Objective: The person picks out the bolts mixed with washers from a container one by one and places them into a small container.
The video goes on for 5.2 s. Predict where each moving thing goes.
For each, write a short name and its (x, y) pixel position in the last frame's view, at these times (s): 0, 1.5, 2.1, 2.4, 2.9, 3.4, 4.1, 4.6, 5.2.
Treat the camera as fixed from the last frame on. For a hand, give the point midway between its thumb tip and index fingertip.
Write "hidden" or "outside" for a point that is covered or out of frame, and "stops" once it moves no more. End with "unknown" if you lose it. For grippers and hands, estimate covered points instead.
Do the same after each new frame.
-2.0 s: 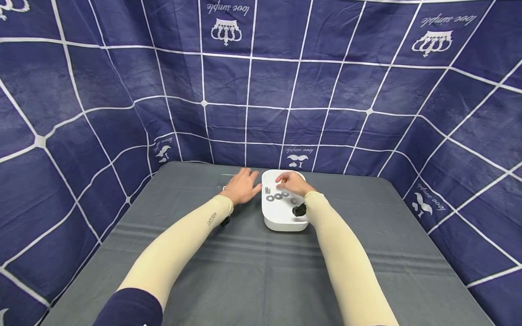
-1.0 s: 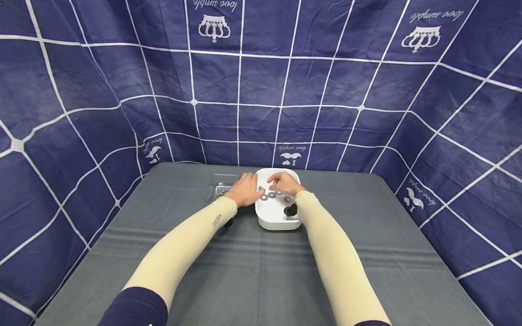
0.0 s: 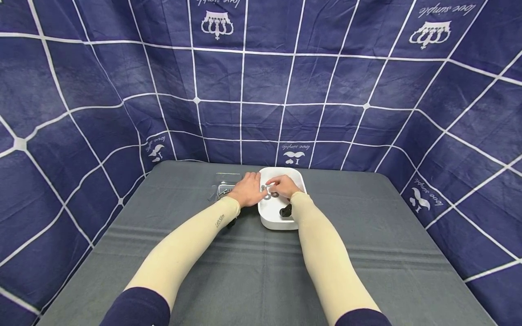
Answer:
small silver bolt: (264, 187) (264, 187) (267, 188) (267, 189) (269, 187) (269, 178) (259, 170) (245, 169) (229, 173)
left hand: (259, 183) (260, 183) (260, 182) (259, 182) (259, 183) (259, 183) (244, 177) (229, 176) (215, 178)
right hand: (266, 188) (265, 192) (266, 193) (267, 192) (269, 188) (269, 179) (259, 172) (245, 171) (229, 176)

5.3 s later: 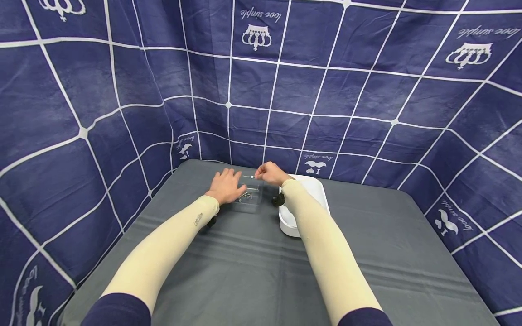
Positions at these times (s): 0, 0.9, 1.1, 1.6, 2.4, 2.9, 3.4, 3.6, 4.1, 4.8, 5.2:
small silver bolt: (253, 177) (249, 186) (252, 193) (252, 193) (252, 193) hidden hidden hidden hidden hidden hidden
left hand: (239, 180) (235, 185) (235, 185) (234, 184) (236, 184) (244, 182) (255, 182) (259, 182) (267, 182) (278, 184) (282, 186)
right hand: (253, 179) (246, 186) (247, 185) (255, 184) (267, 183) (275, 184) (283, 186) (287, 187) (292, 189) stops

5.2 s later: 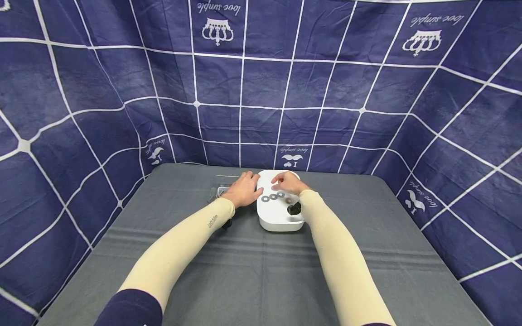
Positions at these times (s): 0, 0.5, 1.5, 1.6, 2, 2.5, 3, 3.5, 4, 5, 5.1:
small silver bolt: (262, 189) (262, 189) (262, 189) (262, 189) (262, 189) (263, 190) (264, 190) (265, 189) (267, 184) (252, 175) (249, 175)
left hand: (257, 183) (257, 184) (257, 185) (257, 185) (257, 185) (257, 185) (257, 185) (257, 185) (256, 186) (237, 176) (234, 176)
right hand: (269, 187) (265, 187) (261, 189) (260, 189) (260, 191) (261, 193) (261, 194) (263, 193) (267, 186) (251, 176) (249, 177)

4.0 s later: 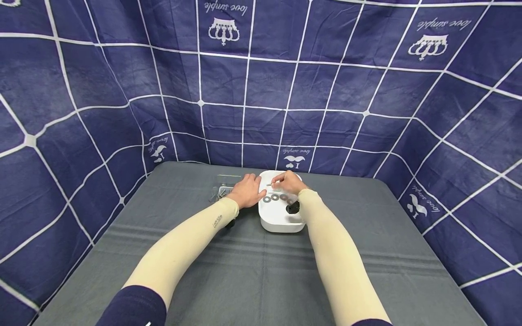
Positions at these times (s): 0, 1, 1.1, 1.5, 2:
small silver bolt: (269, 185) (254, 175) (251, 175) (241, 175) (231, 179)
left hand: (259, 186) (240, 176) (237, 176) (227, 175) (217, 176)
right hand: (269, 186) (254, 177) (251, 177) (241, 177) (230, 180)

